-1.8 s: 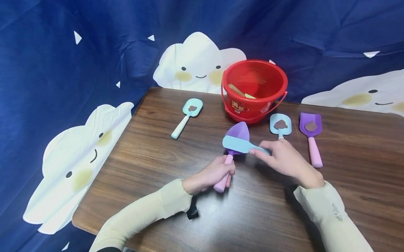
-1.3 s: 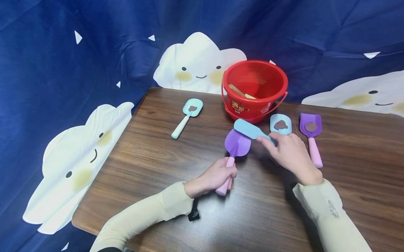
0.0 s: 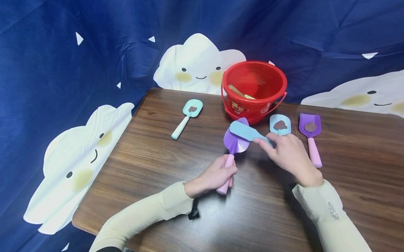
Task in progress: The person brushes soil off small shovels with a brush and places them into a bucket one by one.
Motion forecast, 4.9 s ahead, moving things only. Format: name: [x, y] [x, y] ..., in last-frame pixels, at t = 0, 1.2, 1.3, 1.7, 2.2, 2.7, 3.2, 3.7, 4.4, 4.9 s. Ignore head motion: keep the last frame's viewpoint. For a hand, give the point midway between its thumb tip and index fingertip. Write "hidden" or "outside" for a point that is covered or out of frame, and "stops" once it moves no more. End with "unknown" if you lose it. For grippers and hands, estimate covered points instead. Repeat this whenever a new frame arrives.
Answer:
purple pointed shovel with pink handle: [232, 153] [233, 151] [234, 151] [233, 150] [232, 150] [233, 151] [230, 149] stops
light blue brush: [252, 134] [253, 134] [257, 131] [256, 130] [249, 142] [262, 129] [268, 125] [274, 123] [266, 128] [248, 145]
left hand: [240, 169] [240, 168] [239, 169] [239, 167] [239, 167] [239, 169] [236, 167] [234, 158] [236, 160] [237, 163]
right hand: [266, 144] [267, 144] [271, 142] [269, 143] [263, 150] [275, 141] [282, 138] [287, 138] [279, 143] [260, 154]

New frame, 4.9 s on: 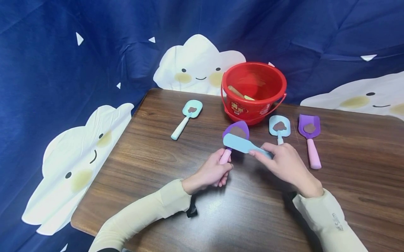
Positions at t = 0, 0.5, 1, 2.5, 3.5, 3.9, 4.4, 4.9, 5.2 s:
light blue brush: [247, 146] [246, 146] [249, 143] [245, 144] [264, 126] [254, 137] [263, 130] [255, 135] [244, 144]
teardrop-shaped brown soil piece: [237, 132] [237, 133] [239, 131] [238, 132] [244, 129] [249, 133] [255, 139] stops
right hand: [259, 155] [259, 154] [260, 152] [261, 152] [274, 141] [267, 147] [276, 143] [266, 144] [254, 148]

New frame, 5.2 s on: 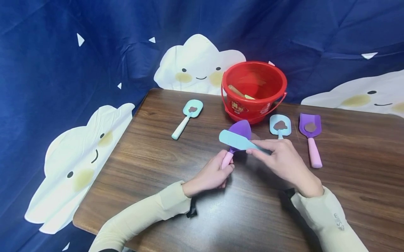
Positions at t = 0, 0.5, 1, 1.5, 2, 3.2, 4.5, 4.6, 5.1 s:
light blue brush: [244, 143] [253, 135] [267, 126] [251, 141] [259, 129] [258, 129] [266, 128] [267, 126] [255, 128]
right hand: [254, 147] [263, 139] [275, 132] [263, 146] [269, 135] [269, 135] [275, 134] [276, 132] [264, 135]

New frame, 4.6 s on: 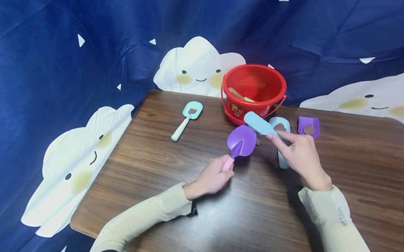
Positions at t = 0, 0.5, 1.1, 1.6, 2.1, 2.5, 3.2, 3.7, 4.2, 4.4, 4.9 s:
purple pointed shovel with pink handle: [234, 155] [234, 151] [233, 149] [233, 149] [229, 143] [229, 146] [232, 149] [226, 128] [240, 95] [245, 94] [250, 96]
light blue brush: [266, 128] [255, 130] [252, 135] [269, 124] [251, 140] [256, 136] [272, 124] [269, 135] [266, 138] stops
left hand: [236, 172] [237, 167] [234, 164] [235, 166] [234, 159] [233, 163] [233, 164] [226, 139] [239, 105] [242, 103] [242, 96]
right hand: [276, 135] [264, 138] [261, 141] [277, 133] [263, 147] [267, 142] [281, 132] [278, 141] [276, 144] stops

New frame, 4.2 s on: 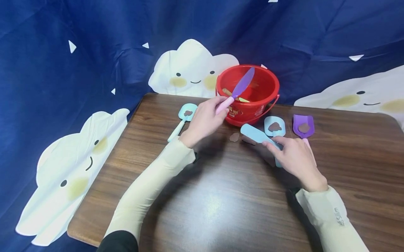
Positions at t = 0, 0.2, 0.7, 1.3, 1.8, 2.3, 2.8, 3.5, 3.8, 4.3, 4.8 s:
purple pointed shovel with pink handle: [234, 96] [239, 94] [244, 96] [238, 97] stops
light blue brush: [261, 137] [260, 138] [260, 138] [259, 139] [261, 139] [261, 141] [262, 142] [260, 143] [256, 143] [250, 142] [247, 139]
mint green shovel with white handle: [183, 121] [183, 121] [183, 121] [183, 121] [183, 121] [183, 121] [184, 120] [183, 117] [189, 124] [202, 136] [214, 143]
small lobed brown soil piece: [187, 113] [187, 113] [187, 113] [187, 113] [187, 113] [188, 113] [188, 112] [185, 108] [190, 113] [204, 124] [216, 128]
left hand: [233, 105] [236, 104] [236, 97] [197, 105] [181, 127] [183, 133] [188, 132] [191, 127] [198, 134] [214, 145] [224, 152]
right hand: [271, 143] [270, 142] [270, 143] [268, 143] [272, 143] [272, 145] [273, 147] [270, 148] [266, 148] [261, 147] [259, 144]

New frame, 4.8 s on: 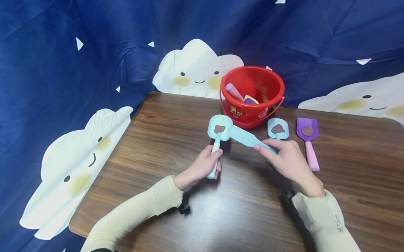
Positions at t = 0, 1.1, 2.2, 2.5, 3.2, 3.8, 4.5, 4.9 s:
light blue brush: [250, 140] [242, 144] [241, 134] [242, 132] [242, 130] [238, 138] [241, 128] [238, 132]
mint green shovel with white handle: [217, 143] [226, 151] [225, 148] [224, 148] [222, 147] [222, 150] [218, 154] [217, 153]
small lobed brown soil piece: [219, 129] [232, 133] [227, 133] [226, 133] [224, 130] [226, 130] [228, 130] hidden
left hand: [226, 153] [237, 165] [235, 162] [234, 162] [233, 160] [232, 163] [228, 167] [228, 165]
right hand: [262, 146] [253, 148] [253, 138] [253, 138] [254, 135] [250, 141] [250, 133] [250, 137]

